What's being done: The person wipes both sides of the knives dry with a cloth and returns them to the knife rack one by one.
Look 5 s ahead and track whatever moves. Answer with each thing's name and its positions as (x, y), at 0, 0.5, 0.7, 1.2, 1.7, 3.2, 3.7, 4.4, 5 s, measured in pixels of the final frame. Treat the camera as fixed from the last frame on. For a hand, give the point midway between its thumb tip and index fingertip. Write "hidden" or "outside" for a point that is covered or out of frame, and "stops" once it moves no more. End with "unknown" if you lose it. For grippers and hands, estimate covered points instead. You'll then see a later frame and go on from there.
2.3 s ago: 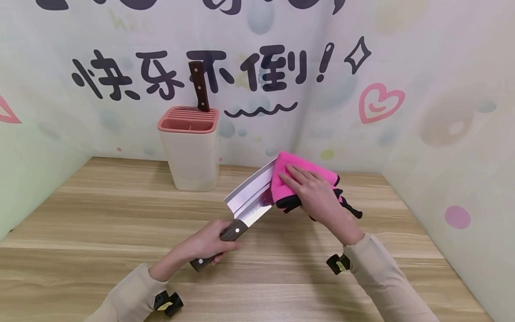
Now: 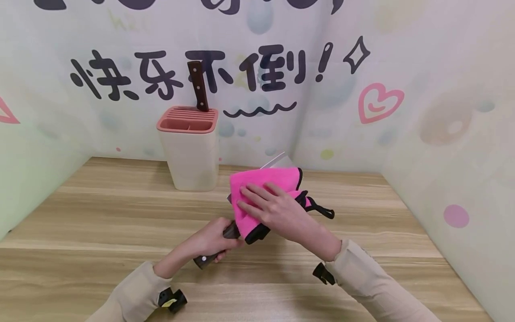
steel cleaver with dark handle: (247, 206) (248, 204) (248, 204) (247, 203) (246, 201) (249, 200) (248, 196) (246, 192) (246, 191)
pink cloth with black trim: (263, 197) (257, 196) (256, 196) (262, 192) (278, 183) (303, 172) (295, 173) (276, 186) (271, 190)
right hand: (250, 206) (244, 207) (243, 207) (249, 200) (262, 185) (288, 174) (278, 175) (261, 191) (257, 197)

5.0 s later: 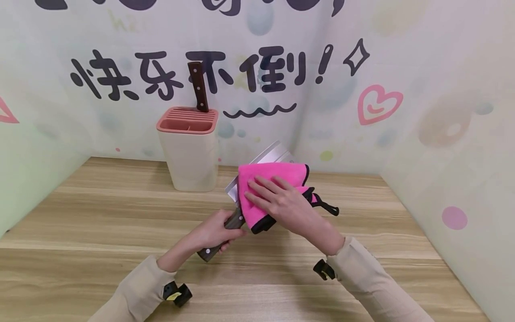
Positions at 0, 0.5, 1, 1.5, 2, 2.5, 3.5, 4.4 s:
pink cloth with black trim: (270, 191) (283, 182) (295, 174) (302, 172) (303, 173) (287, 180) (268, 193) (284, 183)
right hand: (256, 198) (268, 185) (278, 178) (288, 175) (286, 174) (272, 184) (256, 203) (271, 187)

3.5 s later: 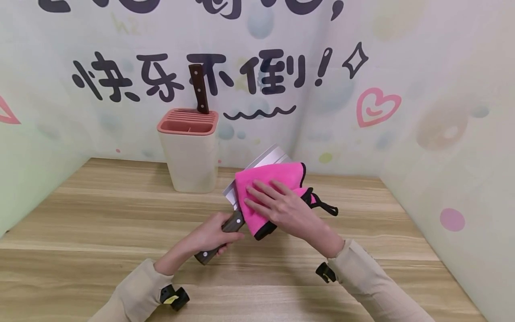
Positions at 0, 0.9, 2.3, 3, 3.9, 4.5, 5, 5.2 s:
pink cloth with black trim: (268, 194) (284, 184) (305, 174) (290, 185) (272, 199) (269, 198) (281, 190) (287, 187)
right hand: (255, 204) (270, 188) (291, 174) (276, 187) (260, 207) (258, 206) (269, 194) (274, 189)

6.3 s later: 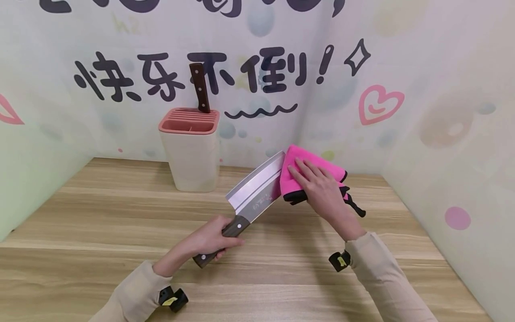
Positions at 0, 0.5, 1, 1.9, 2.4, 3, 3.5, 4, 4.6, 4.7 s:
pink cloth with black trim: (310, 176) (304, 178) (289, 186) (270, 197) (273, 195) (292, 183) (302, 177) (309, 175) (304, 177) (302, 177)
right hand: (295, 175) (288, 178) (273, 189) (257, 205) (261, 202) (277, 184) (288, 177) (296, 175) (288, 176) (286, 177)

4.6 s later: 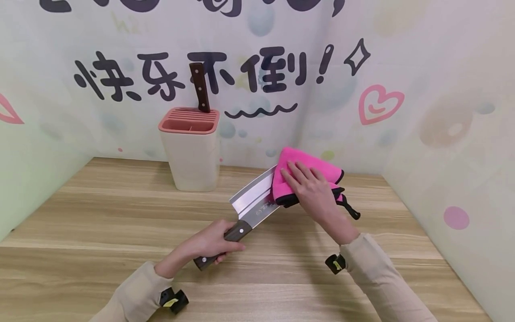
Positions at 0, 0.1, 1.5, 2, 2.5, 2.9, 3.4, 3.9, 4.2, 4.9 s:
pink cloth with black trim: (303, 177) (302, 177) (266, 195) (262, 196) (269, 192) (282, 188) (297, 180) (301, 179) (298, 180) (287, 190)
right hand: (288, 176) (286, 177) (252, 203) (248, 206) (257, 199) (269, 190) (283, 180) (289, 178) (286, 181) (271, 194)

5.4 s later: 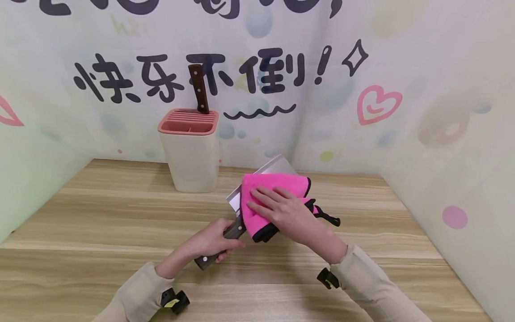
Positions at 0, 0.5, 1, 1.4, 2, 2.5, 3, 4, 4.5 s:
steel cleaver with dark handle: (249, 204) (247, 204) (246, 202) (246, 202) (244, 200) (242, 196) (241, 195) stops
pink cloth with black trim: (273, 202) (268, 207) (278, 198) (290, 189) (296, 182) (290, 185) (276, 196) (273, 201) (288, 191)
left hand: (241, 244) (240, 243) (239, 244) (238, 244) (235, 242) (235, 241) (235, 239) (235, 228) (231, 228)
right hand: (258, 209) (254, 216) (264, 201) (272, 194) (284, 185) (271, 191) (261, 201) (260, 205) (274, 196)

